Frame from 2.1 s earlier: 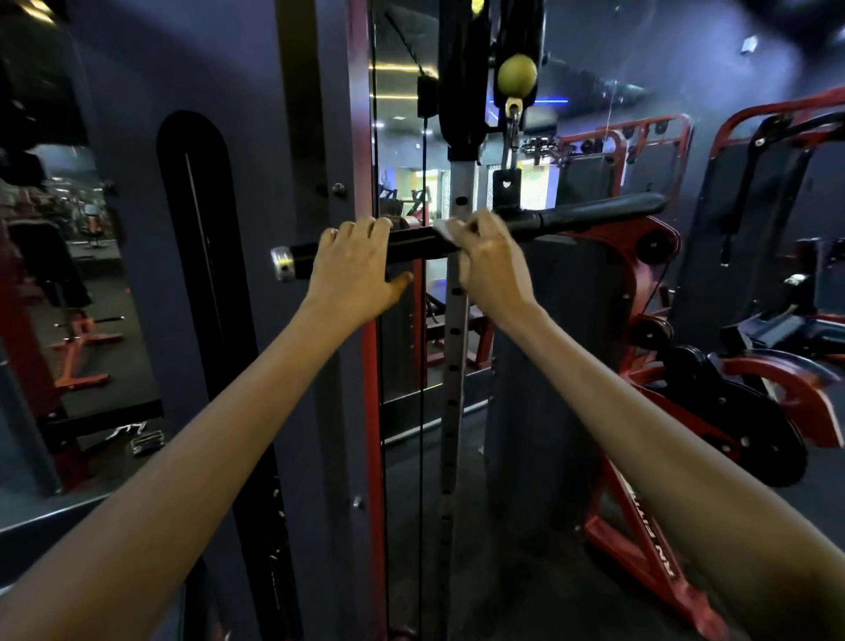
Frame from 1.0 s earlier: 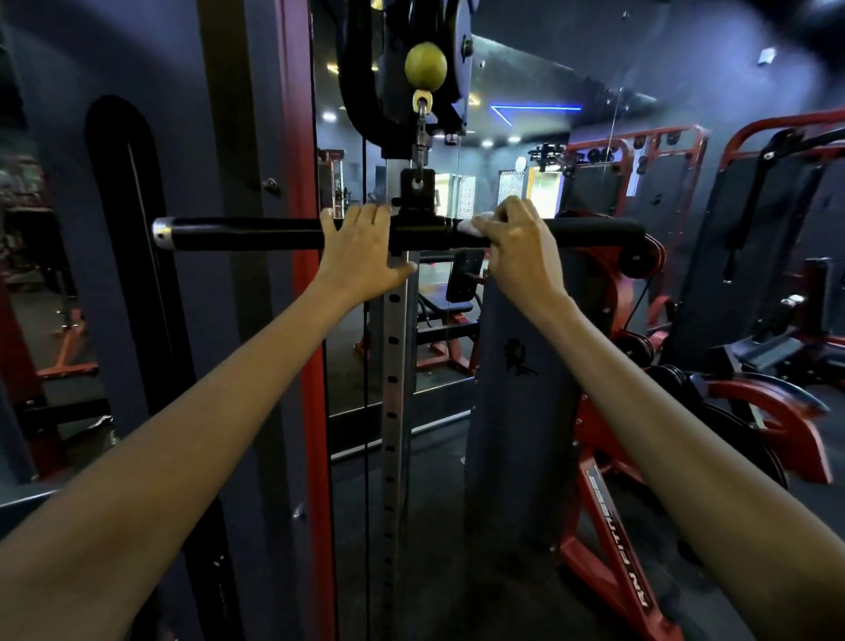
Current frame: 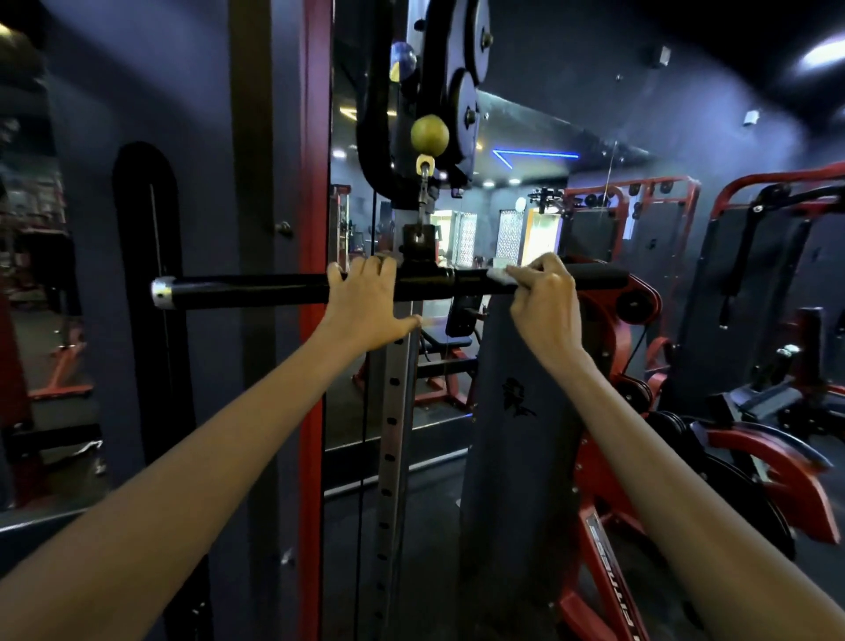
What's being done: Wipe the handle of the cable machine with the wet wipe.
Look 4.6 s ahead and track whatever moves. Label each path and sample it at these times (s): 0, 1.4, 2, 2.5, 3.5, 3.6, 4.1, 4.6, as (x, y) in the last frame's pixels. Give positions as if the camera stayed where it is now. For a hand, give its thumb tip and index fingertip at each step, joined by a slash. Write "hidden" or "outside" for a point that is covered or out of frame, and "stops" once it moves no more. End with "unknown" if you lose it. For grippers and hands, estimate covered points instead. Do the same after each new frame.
white wet wipe: (502, 275) (354, 2) (359, 47) (350, 24) (357, 87) (358, 39) (381, 6) (388, 35)
left hand: (426, 312)/(392, 256) (401, 176)/(391, 147) (401, 169)/(390, 143) (399, 170)/(390, 144) (397, 176)/(385, 145) (398, 176)/(386, 146) (396, 177)/(387, 146) (362, 111)/(344, 56)
right hand: (526, 277)/(510, 257) (365, 3)/(360, 4) (362, 45)/(366, 43) (349, 21)/(361, 29) (353, 80)/(364, 75) (354, 45)/(366, 41) (373, 2)/(387, 4) (383, 37)/(387, 35)

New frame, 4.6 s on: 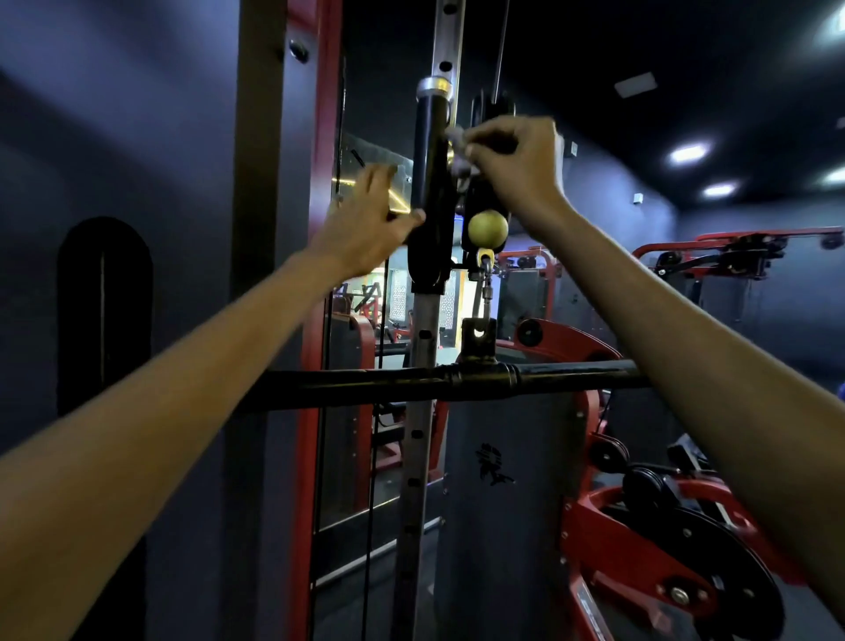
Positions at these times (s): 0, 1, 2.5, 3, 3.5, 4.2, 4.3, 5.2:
white wet wipe: (457, 140) (435, 190) hidden hidden (427, 235) (416, 175) (407, 196) (413, 202)
left hand: (420, 208)/(396, 153) (440, 147)/(452, 124) (435, 151)/(452, 130) unknown
right hand: (453, 142)/(455, 139) (444, 207)/(443, 200) (418, 312)/(420, 321) unknown

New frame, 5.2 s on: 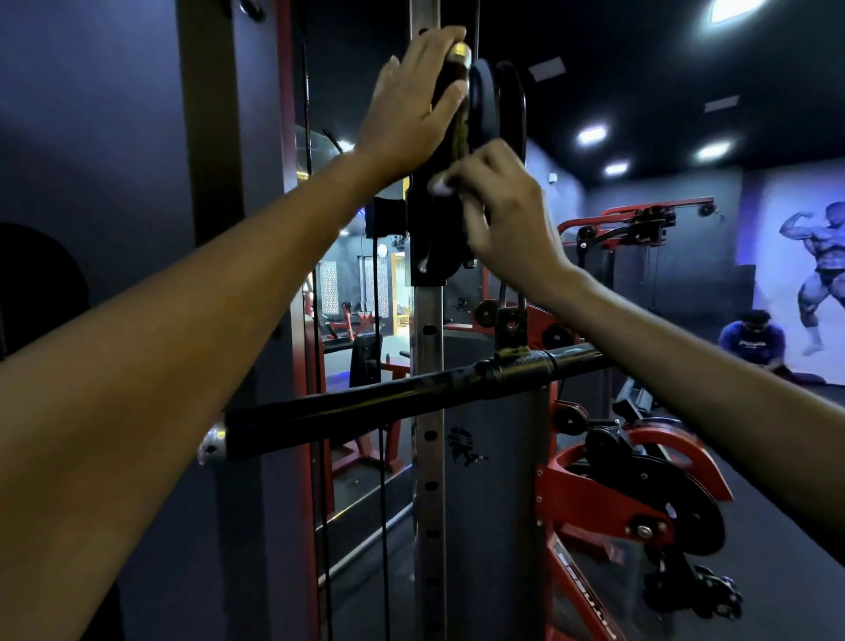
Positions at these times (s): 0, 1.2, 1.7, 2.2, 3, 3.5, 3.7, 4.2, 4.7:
white wet wipe: (440, 185) (436, 257) (333, 390) hidden hidden hidden hidden hidden hidden
left hand: (457, 86)/(456, 44) (424, 152)/(420, 84) (222, 407)/(186, 339) unknown
right hand: (471, 197)/(452, 194) (459, 266)/(447, 258) (351, 374)/(331, 367) unknown

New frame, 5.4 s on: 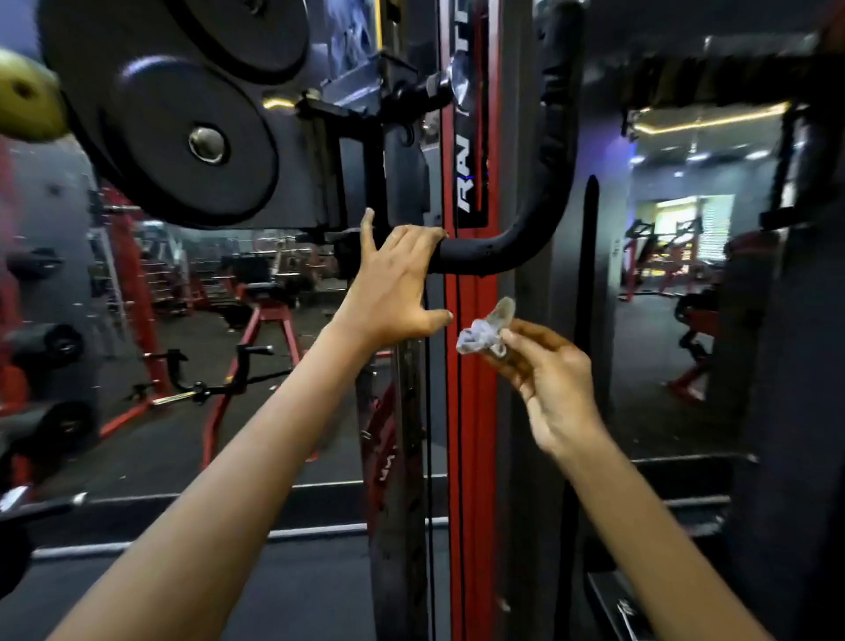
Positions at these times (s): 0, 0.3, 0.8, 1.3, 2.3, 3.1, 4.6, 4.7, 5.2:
white wet wipe: (485, 332) (516, 256) (470, 252) (427, 267) (394, 265) (425, 254) (411, 254) (426, 255) (417, 244)
black swivel pulley with yellow ball and carabiner: (205, 106) (205, 106) (205, 106) (205, 106) (205, 106) (205, 106) (194, 156) (200, 159) (204, 163)
left hand: (454, 312)/(436, 235) (449, 299)/(439, 233) (421, 319)/(399, 244) (417, 326)/(360, 260) (422, 327)/(373, 258) (395, 245)/(371, 182) (412, 272)/(384, 190) (414, 275)/(386, 192) (417, 275)/(392, 200)
right hand: (503, 337)/(504, 327) (536, 262)/(530, 245) (470, 243)/(475, 249) (434, 274)/(434, 270) (410, 267)/(427, 282) (430, 246)/(446, 250) (418, 251)/(430, 248) (418, 246)/(439, 240) (424, 235)/(423, 236)

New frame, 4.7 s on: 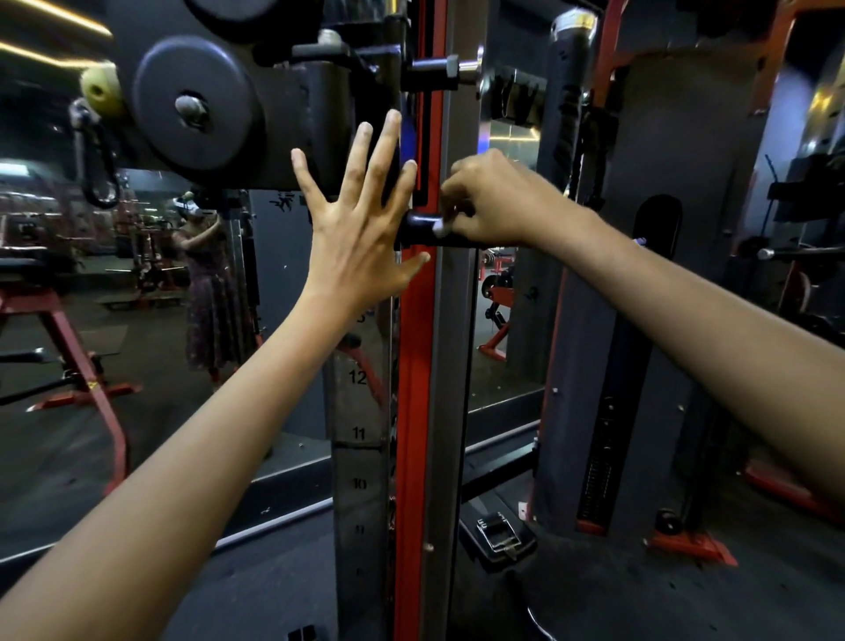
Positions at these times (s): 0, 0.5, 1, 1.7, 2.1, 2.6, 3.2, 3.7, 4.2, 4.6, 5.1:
white wet wipe: (440, 227) (427, 216) (410, 227) (456, 218) (446, 228) (408, 262) (466, 255) (488, 257) (503, 231) (516, 208) (534, 176)
black swivel pulley with yellow ball and carabiner: (214, 82) (212, 89) (209, 90) (221, 100) (228, 94) (217, 88) (221, 91) (226, 88) (320, 18) stops
left hand: (426, 245)/(406, 161) (429, 245)/(409, 170) (411, 254)/(401, 175) (418, 258)/(395, 175) (405, 257)/(397, 185) (396, 265)/(393, 190) (411, 262)/(401, 183) (411, 266)/(397, 193) (470, 259)/(463, 166) (469, 276)/(464, 214) (472, 276)/(455, 182)
right hand: (436, 218)/(451, 214) (440, 208)/(432, 209) (416, 219)/(419, 219) (463, 237)/(475, 255) (444, 244)/(453, 266) (417, 265)/(413, 259) (475, 264)/(476, 254) (507, 257)/(510, 244) (526, 203)/(517, 204) (519, 207)/(512, 225) (549, 173)/(550, 180)

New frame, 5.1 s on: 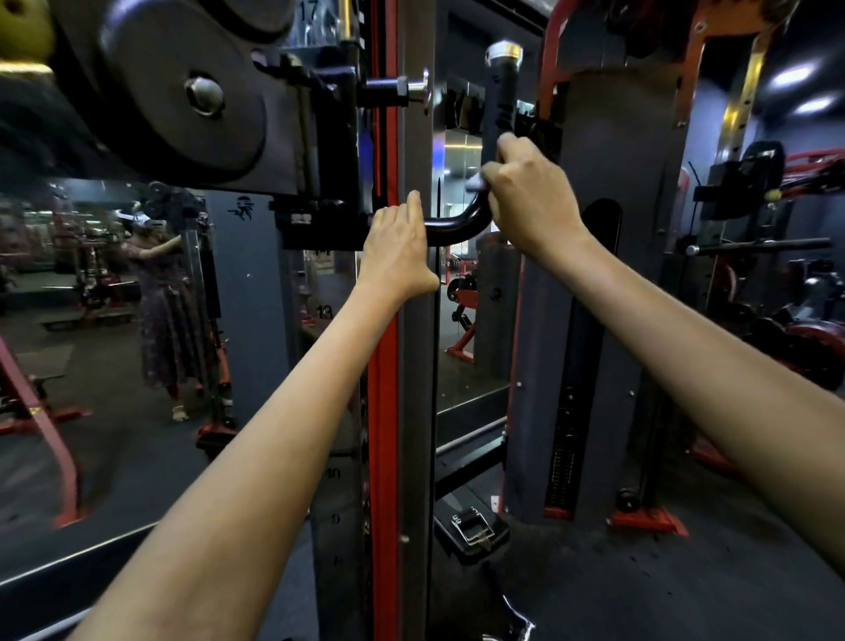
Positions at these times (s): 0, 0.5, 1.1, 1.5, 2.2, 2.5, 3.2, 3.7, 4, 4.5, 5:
white wet wipe: (477, 182) (426, 215) (483, 205) (477, 197) (478, 169) (486, 110) (486, 129) (478, 115) (480, 63) (474, 150) (492, 56)
left hand: (430, 272)/(410, 188) (414, 265)/(399, 170) (431, 267)/(421, 214) (478, 247)/(452, 211) (475, 242)/(452, 220) stops
right hand: (488, 179)/(491, 186) (432, 223)/(429, 224) (476, 194)/(483, 196) (485, 202)/(480, 203) (486, 145)/(486, 149) (501, 113)/(497, 119) (500, 106)/(492, 107) (491, 120)/(487, 130) (490, 61)/(495, 68) (488, 149)/(484, 157) (505, 57)/(500, 60)

